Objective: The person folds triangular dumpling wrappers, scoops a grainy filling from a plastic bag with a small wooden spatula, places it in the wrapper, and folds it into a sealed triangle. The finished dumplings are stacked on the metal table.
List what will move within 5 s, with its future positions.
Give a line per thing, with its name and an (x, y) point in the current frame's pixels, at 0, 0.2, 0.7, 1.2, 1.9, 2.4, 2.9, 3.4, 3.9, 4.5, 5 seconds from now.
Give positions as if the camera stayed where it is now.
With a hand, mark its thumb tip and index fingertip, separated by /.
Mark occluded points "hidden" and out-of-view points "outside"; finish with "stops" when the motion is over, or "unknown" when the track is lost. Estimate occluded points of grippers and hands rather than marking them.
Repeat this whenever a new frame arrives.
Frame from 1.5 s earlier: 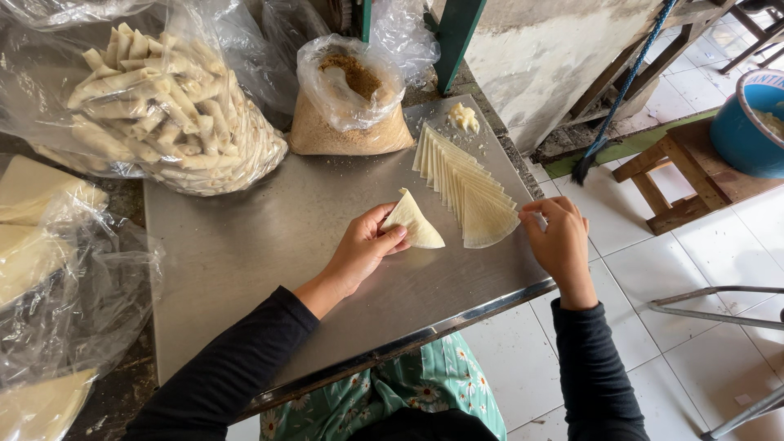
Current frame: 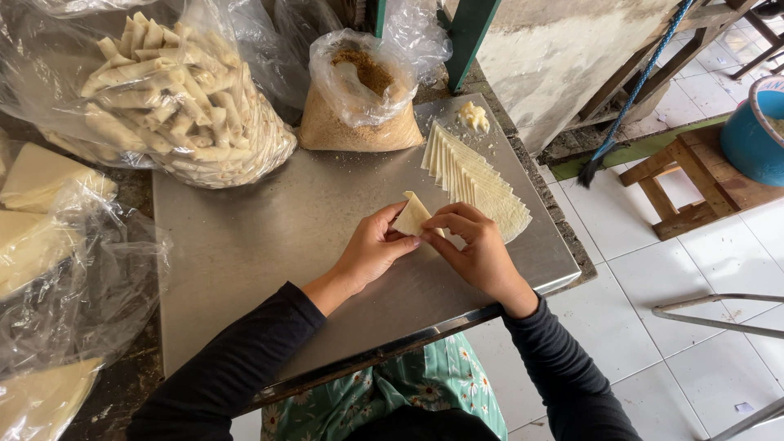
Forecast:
triangular dumpling wrapper: (413, 216) (411, 214) (419, 222) (418, 220) (420, 221) (419, 218) (422, 238) (445, 242) (434, 219) (450, 222) (513, 210)
triangular dumpling wrapper: hidden hidden (492, 183) (493, 218) (497, 222) (510, 216) (510, 216) hidden hidden hidden hidden
triangular dumpling wrapper: hidden hidden hidden hidden hidden hidden (438, 237) (478, 236) (502, 222) (508, 223) (520, 243)
left hand: (417, 240)/(419, 205) (413, 232)/(417, 203) (409, 230)/(418, 205) (409, 227)/(417, 203) (410, 229)/(417, 200) (421, 234)/(426, 211) (426, 232)/(427, 227) (442, 227)/(436, 228) (429, 221)/(420, 190) (450, 228)/(448, 200) (503, 217)/(508, 196)
right hand: (427, 238)/(427, 225) (425, 240)/(426, 226) (509, 183)/(499, 170) (521, 223)/(499, 217) (491, 242)/(483, 219) (432, 229)/(429, 222) (443, 231)/(435, 226) (494, 221)/(485, 219) (517, 226)/(502, 219) (509, 248)/(502, 229) (521, 196)/(522, 192)

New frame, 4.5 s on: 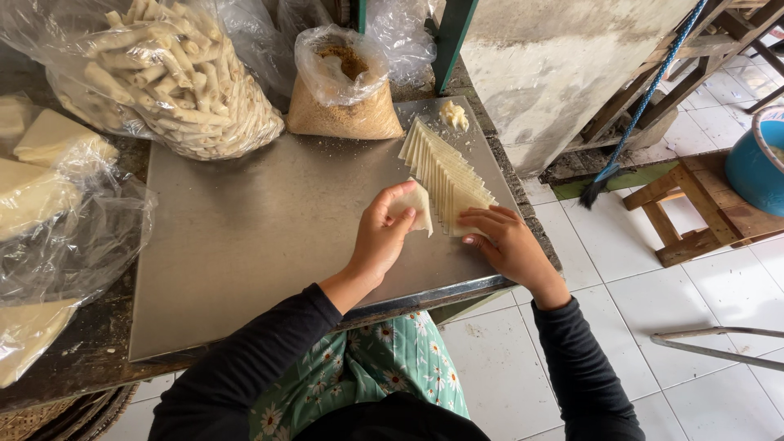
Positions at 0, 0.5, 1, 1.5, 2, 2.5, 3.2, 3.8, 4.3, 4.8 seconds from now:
triangular dumpling wrapper: (414, 207) (475, 200) (470, 200) (469, 215) (468, 214) (470, 216) (477, 222) stops
triangular dumpling wrapper: (469, 212) (479, 231) (479, 231) hidden hidden hidden hidden hidden hidden hidden
left hand: (413, 212)/(414, 186) (462, 204)/(467, 184) (464, 217)/(456, 201) (463, 227)/(450, 212) (464, 227)/(450, 215) (468, 233)/(455, 218) (457, 271)/(466, 212) (460, 264)/(465, 207) (458, 265)/(467, 214) (457, 267)/(465, 219)
right hand: (468, 235)/(463, 217) (485, 189)/(487, 185) (489, 188)/(487, 182) (480, 207)/(485, 199) (479, 209)/(483, 199) (477, 210)/(483, 197) (473, 120)/(448, 105) (476, 127)/(459, 117) (483, 187)/(466, 183) (502, 207)/(462, 197)

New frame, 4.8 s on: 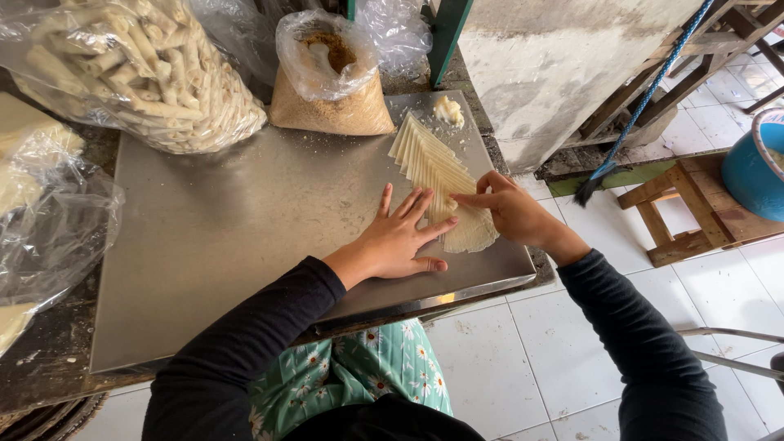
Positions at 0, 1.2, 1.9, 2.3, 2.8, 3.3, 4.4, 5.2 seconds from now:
left hand: (446, 272)/(456, 222) (443, 270)/(455, 218) (441, 269)/(452, 217) (442, 267)/(453, 214) (429, 225)/(416, 179) (429, 223)/(417, 180) (426, 216)/(409, 169) (427, 217)/(409, 169)
right hand: (495, 211)/(453, 199) (481, 175)/(443, 198) (461, 142)/(422, 161) (457, 138)/(417, 149) (455, 132)/(412, 142) (446, 114)/(407, 107) (450, 138)/(407, 129) (438, 135)/(406, 126)

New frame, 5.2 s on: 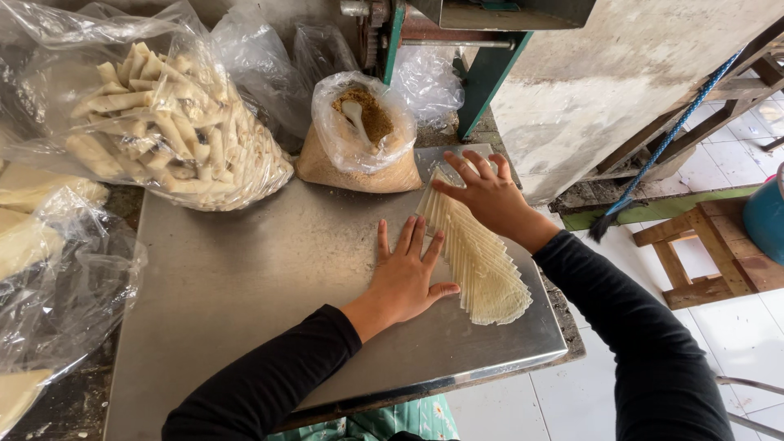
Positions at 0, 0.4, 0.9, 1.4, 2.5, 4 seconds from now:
triangular dumpling wrapper: (496, 296) (496, 296) (496, 296) (496, 296) (505, 286) (493, 219)
left hand: (458, 288)/(438, 232) (458, 287)/(439, 232) (459, 290)/(440, 234) (459, 290)/(439, 233) (483, 331)/(487, 323) (476, 337)/(482, 321)
right hand: (469, 194)/(436, 184) (478, 182)/(442, 172) (482, 214)/(446, 200) (469, 182)/(448, 161) (551, 312)/(497, 310) (509, 218)/(501, 214)

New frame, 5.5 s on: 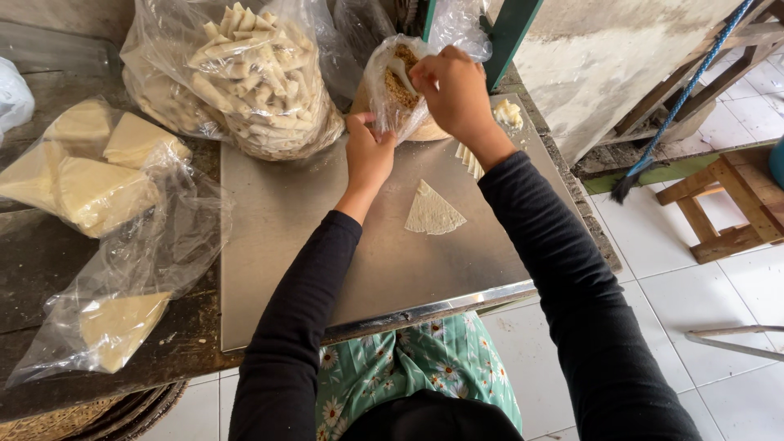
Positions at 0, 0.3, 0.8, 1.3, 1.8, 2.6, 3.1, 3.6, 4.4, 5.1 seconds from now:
small spatula spoon: (402, 74) (397, 70) (398, 73) (399, 77) (406, 78) (404, 80) hidden hidden (419, 83) (442, 72)
left hand: (390, 132)/(371, 118) (392, 135)/(375, 121) (391, 133)/(376, 120) (390, 126)/(375, 115) (417, 125)/(414, 128) (420, 122)/(421, 131) (419, 123)/(421, 128) (397, 119)/(402, 126) (420, 228)/(401, 216) (408, 220)/(401, 211)
right hand: (416, 83)/(416, 77) (403, 77)/(418, 65) (407, 59)/(415, 55) (405, 96)/(418, 80) (426, 75)/(431, 66) (428, 90)/(434, 82) (406, 40)/(411, 33) (416, 20)/(421, 25) (442, 57)/(433, 63) (478, 65)/(468, 63)

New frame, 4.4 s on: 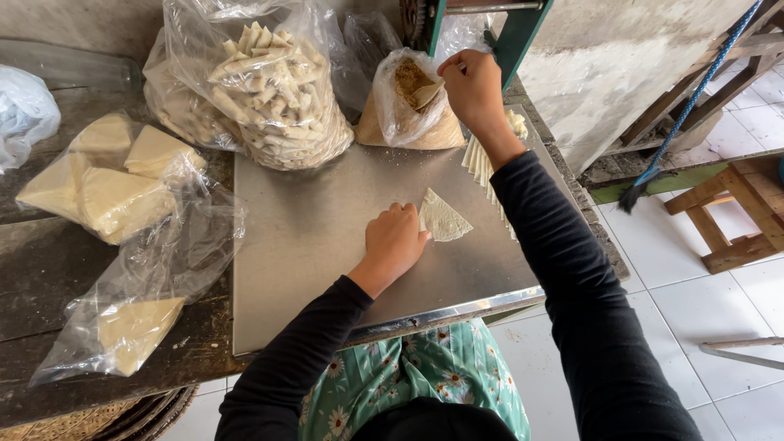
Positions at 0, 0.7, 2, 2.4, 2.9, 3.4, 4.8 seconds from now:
triangular dumpling wrapper: (442, 219) (440, 228) (435, 231) (436, 231) (436, 230) (437, 231) (425, 220)
small spatula spoon: (429, 93) (452, 83) (448, 234) (448, 230) (456, 233) (425, 84) (412, 102)
left hand: (429, 234)/(410, 223) (417, 226)/(411, 217) (410, 231)/(406, 218) (412, 231)/(405, 218) (411, 231)/(404, 217) (418, 233)/(415, 221) (424, 242)/(423, 238)
right hand: (452, 68)/(443, 74) (487, 76)/(477, 74) (476, 245)/(462, 240) (476, 240)/(463, 235) (493, 243)/(480, 238) (443, 90)/(432, 71) (439, 239)/(435, 220)

